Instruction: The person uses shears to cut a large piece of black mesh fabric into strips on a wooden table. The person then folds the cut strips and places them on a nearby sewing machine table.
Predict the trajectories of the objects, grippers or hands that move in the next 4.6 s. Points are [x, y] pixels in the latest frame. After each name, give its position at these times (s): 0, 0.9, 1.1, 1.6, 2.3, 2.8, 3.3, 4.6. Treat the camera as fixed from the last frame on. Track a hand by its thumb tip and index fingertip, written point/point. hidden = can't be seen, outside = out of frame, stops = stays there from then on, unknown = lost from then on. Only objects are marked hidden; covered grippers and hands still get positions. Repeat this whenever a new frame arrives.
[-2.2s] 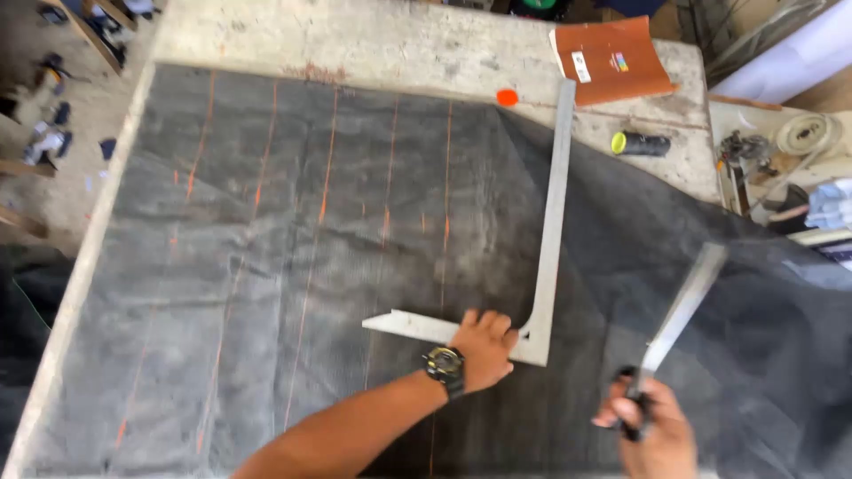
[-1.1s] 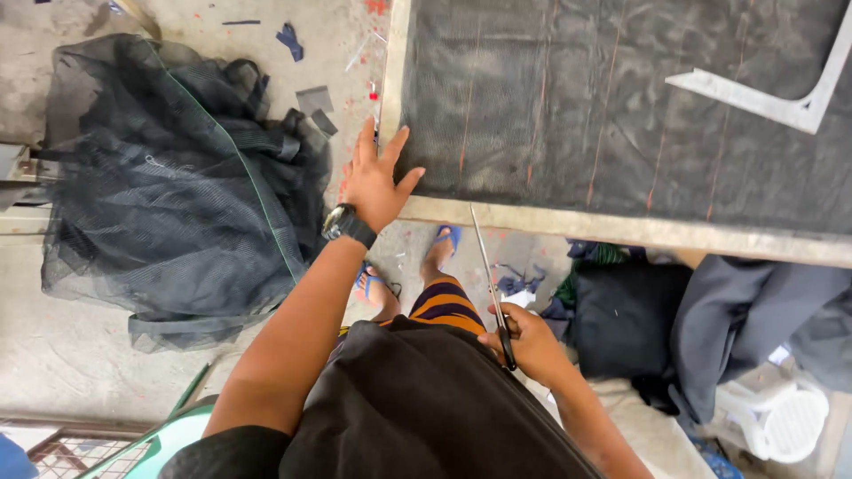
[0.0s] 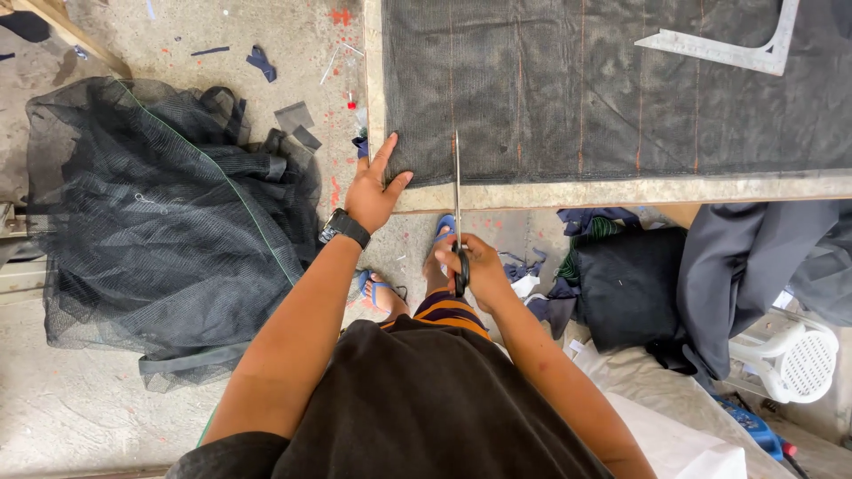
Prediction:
black-handled metal shears: [458, 224] [472, 214] [484, 250] [478, 256] [458, 187] [456, 158] [455, 130] [454, 30]
left hand: [409, 177]/[393, 135] [407, 173]/[394, 134] [422, 183]/[417, 161] [412, 169]/[412, 164] [414, 172]/[414, 168] [413, 173]/[414, 169] [426, 165]/[411, 167] [426, 107]/[419, 67]
right hand: [436, 252]/[445, 243] [461, 242]/[462, 246] [483, 279]/[479, 283] [474, 286]/[466, 285] [437, 221]/[445, 215] [436, 193]/[444, 189] [435, 162]/[443, 159] [431, 57]/[439, 66]

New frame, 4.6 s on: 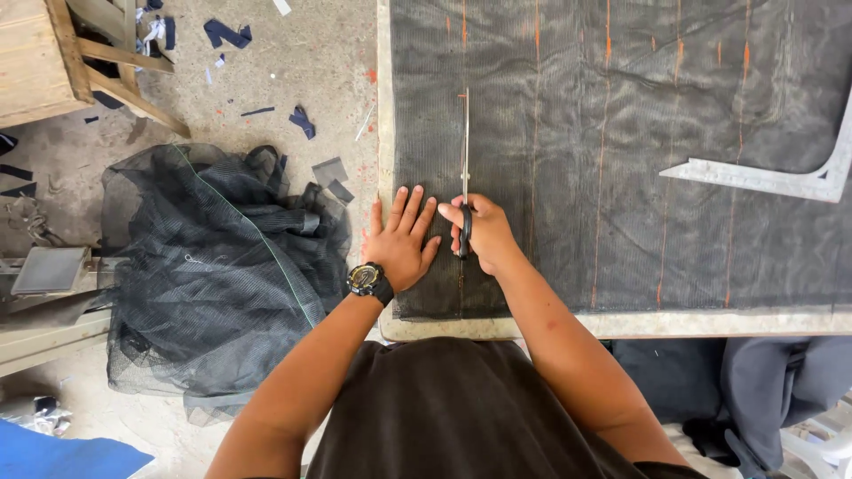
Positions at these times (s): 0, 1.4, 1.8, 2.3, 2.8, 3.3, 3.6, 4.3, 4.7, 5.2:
black-handled metal shears: [466, 177] [465, 79] [464, 49] [464, 5] outside outside outside [575, 367] [548, 394] [530, 359]
left hand: [439, 239]/[434, 200] [467, 247]/[433, 199] [469, 251]/[430, 199] [469, 251]/[430, 199] [469, 248]/[430, 197] [470, 248]/[431, 196] [469, 250]/[430, 197] [463, 245]/[439, 192] [488, 293]/[482, 228] [486, 294]/[483, 228]
right hand: [442, 207]/[452, 205] [444, 108]/[454, 109] [442, 76]/[451, 81] [439, 28]/[449, 38] outside outside outside [566, 423]/[568, 388] [539, 450]/[539, 413] [510, 404]/[518, 380]

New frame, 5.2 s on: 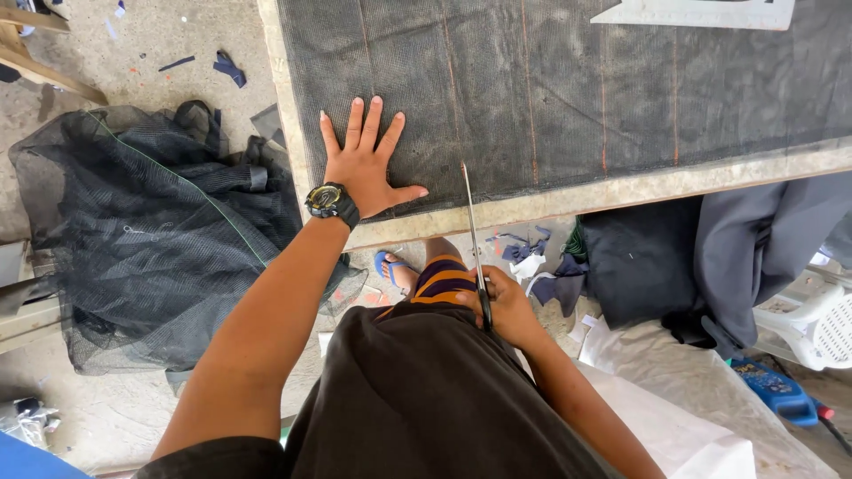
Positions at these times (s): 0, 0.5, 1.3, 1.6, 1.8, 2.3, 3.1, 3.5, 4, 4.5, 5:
black-handled metal shears: [477, 253] [471, 222] [473, 228] [465, 188] [464, 186] [462, 155] [454, 99] [456, 93] [451, 47] outside outside
left hand: [422, 192]/[403, 114] [420, 193]/[400, 115] [420, 194]/[399, 114] [419, 195]/[399, 115] [420, 195]/[399, 114] [421, 194]/[400, 113] [421, 193]/[399, 116] [424, 69]/[406, 13] stops
right hand: [459, 299]/[469, 278] [455, 271]/[463, 253] [456, 272]/[466, 251] [445, 232]/[457, 217] [445, 229]/[456, 217] [443, 199]/[455, 188] [434, 142]/[446, 135] [436, 135]/[448, 129] [431, 90]/[443, 87] [420, 25]/[432, 31] outside

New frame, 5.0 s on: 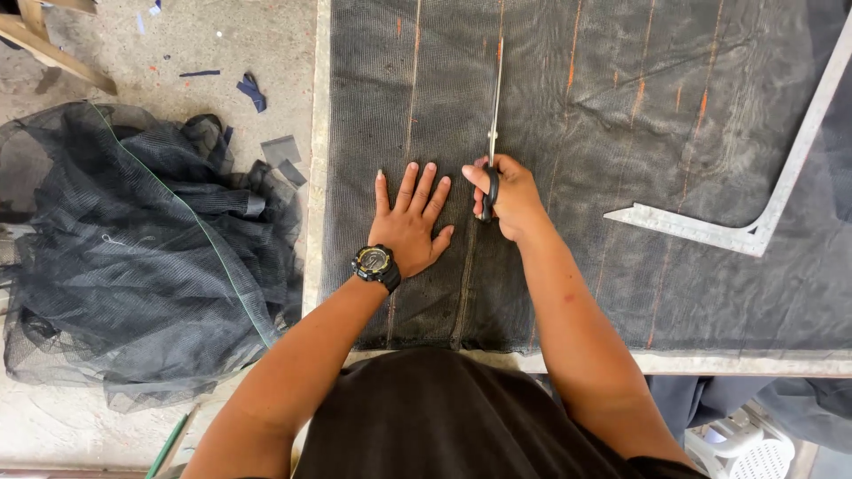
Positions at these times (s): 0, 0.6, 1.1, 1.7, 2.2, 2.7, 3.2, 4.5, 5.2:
black-handled metal shears: [493, 137] [497, 94] [502, 44] outside outside [565, 81] [566, 395] [518, 383] [521, 386]
left hand: [450, 227]/[447, 177] [450, 227]/[446, 177] [450, 227]/[447, 178] [454, 229]/[446, 178] [454, 228]/[446, 178] [451, 230]/[443, 182] [496, 329]/[503, 263] [481, 335]/[491, 275] [480, 336]/[489, 275]
right hand: [466, 168]/[474, 166] [473, 126]/[480, 125] [475, 68]/[485, 76] outside/[491, 8] outside [539, 125]/[537, 119] [549, 446]/[550, 416] [496, 426]/[503, 397] [500, 427]/[505, 404]

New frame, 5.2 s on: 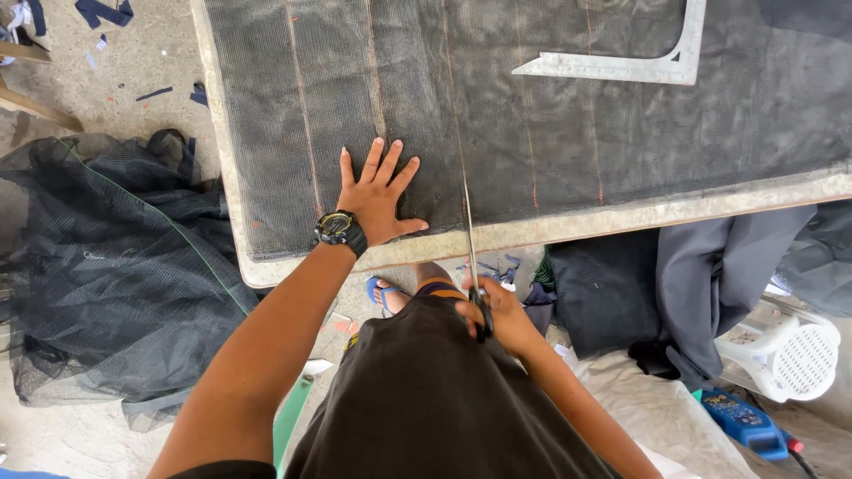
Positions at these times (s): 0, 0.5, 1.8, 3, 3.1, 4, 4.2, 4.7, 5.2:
black-handled metal shears: [473, 263] [470, 232] [467, 186] [460, 147] [463, 152] [491, 105] [490, 104] [457, 83] [450, 46]
left hand: [423, 227]/[415, 160] [424, 226]/[415, 159] [424, 225]/[416, 158] [431, 119]/[427, 74] [431, 117]/[427, 72] [428, 118]/[420, 71] [441, 124]/[420, 71] stops
right hand: [457, 306]/[463, 288] [450, 272]/[457, 256] [449, 222]/[458, 213] [441, 187]/[450, 177] [444, 190]/[452, 181] [499, 126]/[490, 130] [499, 123]/[487, 129] [437, 118]/[447, 117] [430, 83]/[440, 86]

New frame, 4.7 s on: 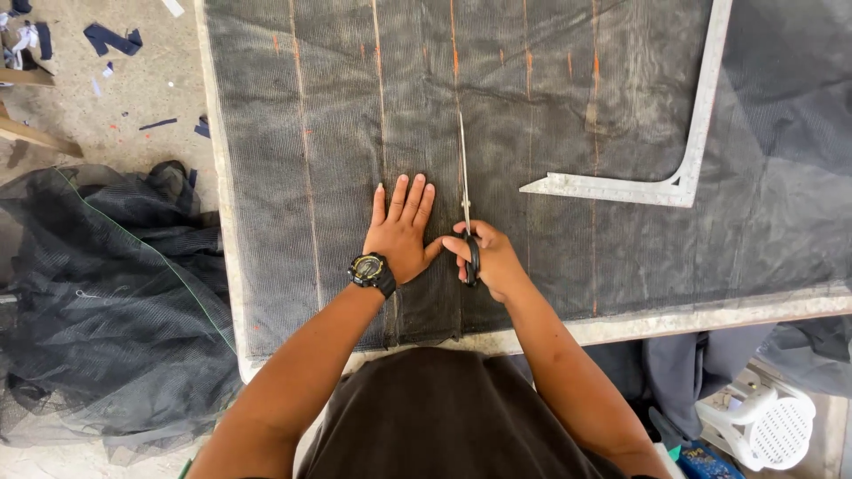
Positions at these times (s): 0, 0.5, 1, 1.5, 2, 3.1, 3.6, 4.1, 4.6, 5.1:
black-handled metal shears: [466, 205] [462, 171] [459, 140] [458, 102] [457, 55] outside outside [593, 274] [562, 416] [537, 373]
left hand: [447, 240]/[431, 186] [449, 239]/[431, 188] [448, 239]/[430, 187] [448, 238]/[430, 187] [448, 237]/[429, 185] [448, 235]/[428, 183] [448, 238]/[432, 186] [474, 256]/[467, 208] [484, 325]/[478, 256] [483, 322]/[478, 252]
right hand: [445, 241]/[454, 232] [440, 207]/[450, 202] [439, 174]/[449, 172] [439, 136]/[448, 134] [437, 80]/[446, 89] outside [451, 14]/[461, 39] [573, 312]/[575, 296] [554, 462]/[553, 436] [518, 413]/[525, 387]

